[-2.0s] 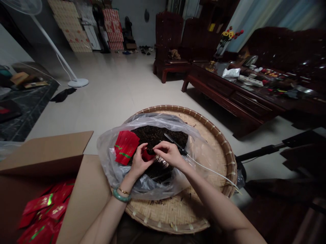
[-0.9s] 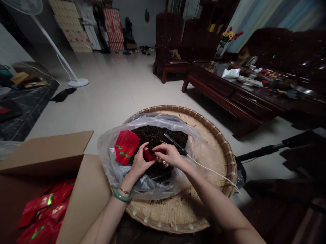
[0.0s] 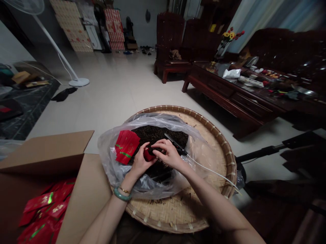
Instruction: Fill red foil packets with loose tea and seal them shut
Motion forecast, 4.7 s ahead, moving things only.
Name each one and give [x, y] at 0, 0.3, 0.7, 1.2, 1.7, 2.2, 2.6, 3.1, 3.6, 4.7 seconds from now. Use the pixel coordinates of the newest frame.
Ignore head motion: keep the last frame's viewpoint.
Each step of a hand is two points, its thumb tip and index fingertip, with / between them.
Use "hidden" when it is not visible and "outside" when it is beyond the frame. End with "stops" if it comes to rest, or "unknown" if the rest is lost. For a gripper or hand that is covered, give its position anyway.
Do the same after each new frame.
red foil packet: [149, 155] [148, 155] [154, 149] [156, 149] [158, 153] [154, 156] [154, 153] [153, 158] [152, 155] [151, 161]
left hand: [156, 158]/[149, 143] [155, 158]/[148, 143] [155, 156]/[147, 141] [155, 157]/[151, 144] [157, 161]/[156, 153] [157, 160]/[158, 157] [152, 153]/[150, 147] [150, 152]/[146, 148] [150, 151]/[147, 151] [158, 165]/[158, 161]
right hand: [153, 152]/[151, 147] [151, 157]/[149, 152] [162, 144]/[161, 142] [164, 145]/[165, 147] [160, 146]/[160, 149] [154, 153]/[153, 154] [157, 150]/[157, 149] [156, 149]/[157, 150] [155, 150]/[157, 149] [154, 151]/[156, 152]

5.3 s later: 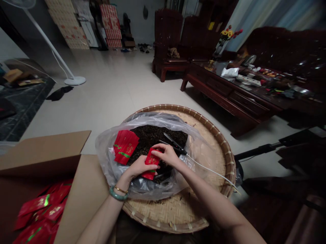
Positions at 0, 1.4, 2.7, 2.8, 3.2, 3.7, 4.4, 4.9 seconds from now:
black corded heat sealer: [175, 144] [160, 152] [160, 148] [160, 148] [160, 148] [162, 148] [176, 146] [176, 146]
right hand: [151, 152]/[151, 150] [159, 156]/[156, 150] [159, 151]/[157, 147] [159, 150]/[158, 146] [159, 151]/[158, 148] [160, 150]/[159, 146] [155, 148]/[156, 151] [158, 149]/[161, 154]

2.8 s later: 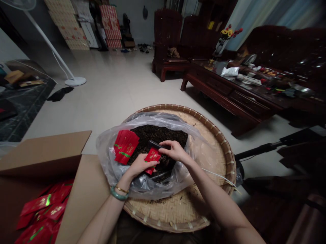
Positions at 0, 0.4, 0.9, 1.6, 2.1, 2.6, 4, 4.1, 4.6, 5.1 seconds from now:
red foil packet: [152, 160] [151, 159] [152, 159] [154, 162] [154, 158] [63, 177] hidden hidden hidden hidden
red foil packet: [127, 146] [127, 146] [127, 146] [127, 146] [127, 146] [127, 146] [152, 155] [152, 155] [151, 151] [153, 151]
black corded heat sealer: [160, 148] [161, 148] [162, 148] [176, 145] stops
right hand: [160, 150]/[158, 146] [160, 151]/[158, 148] [161, 149]/[160, 146] [156, 147]/[156, 151] [159, 149]/[162, 154] [129, 150]/[125, 141] [157, 146]/[153, 142] [157, 147]/[153, 142] [160, 148]/[158, 149] [154, 152]/[153, 152]

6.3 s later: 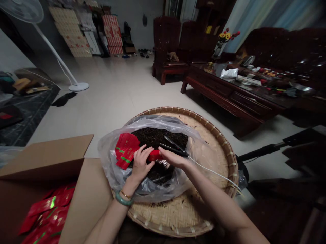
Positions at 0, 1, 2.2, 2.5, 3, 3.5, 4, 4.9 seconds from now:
red foil packet: [155, 155] [136, 147] [136, 148] [136, 148] [138, 149] [138, 148] [146, 150] [148, 152]
handful of loose tea: hidden hidden [158, 149] [159, 153] [159, 153] [161, 151] [164, 143] [157, 143]
left hand: [152, 159]/[154, 148] [140, 149]/[133, 143] [140, 149]/[132, 144] [140, 149]/[133, 143] [141, 150]/[133, 143] [142, 150]/[134, 144] [149, 154]/[143, 145] [150, 156]/[146, 146]
right hand: [160, 145]/[152, 157] [152, 150]/[143, 145] [159, 148]/[158, 144] [163, 142]/[156, 144] [161, 144]/[155, 145] [160, 145]/[157, 145] [167, 136]/[162, 135] [163, 132]/[153, 136]

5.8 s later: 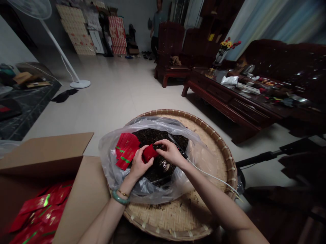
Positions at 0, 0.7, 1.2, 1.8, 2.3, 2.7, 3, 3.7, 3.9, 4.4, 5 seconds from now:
red foil packet: [149, 153] [156, 157] [158, 153] [150, 154] stops
right hand: [158, 150]/[154, 145] [164, 150]/[159, 144] [166, 149]/[164, 142] [155, 149]/[148, 142] [161, 159]/[156, 156] [164, 153]/[161, 150] [160, 151]/[157, 147] [157, 151]/[151, 147] [157, 150]/[152, 149] [157, 152]/[151, 145] [154, 158]/[151, 147]

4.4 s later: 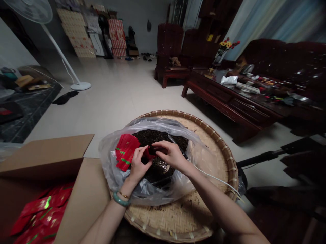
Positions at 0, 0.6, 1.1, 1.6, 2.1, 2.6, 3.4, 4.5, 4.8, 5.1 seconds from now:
red foil packet: [149, 155] [148, 154] [148, 154] [148, 153] [149, 155] [156, 152] [154, 161] [153, 157] stops
left hand: [150, 157]/[148, 146] [151, 157]/[148, 146] [151, 157]/[148, 146] [151, 157]/[147, 146] [152, 158]/[148, 147] [152, 159]/[151, 152] [151, 160]/[155, 157] [156, 162]/[154, 156] [156, 161]/[153, 156] [156, 160]/[154, 151]
right hand: [157, 153]/[151, 146] [153, 159]/[150, 148] [153, 153]/[149, 147] [155, 152]/[148, 147] [155, 156]/[154, 155] [164, 150]/[165, 155] [159, 166]/[159, 165] [160, 156]/[156, 150] [160, 155]/[156, 155] [159, 154]/[161, 155]

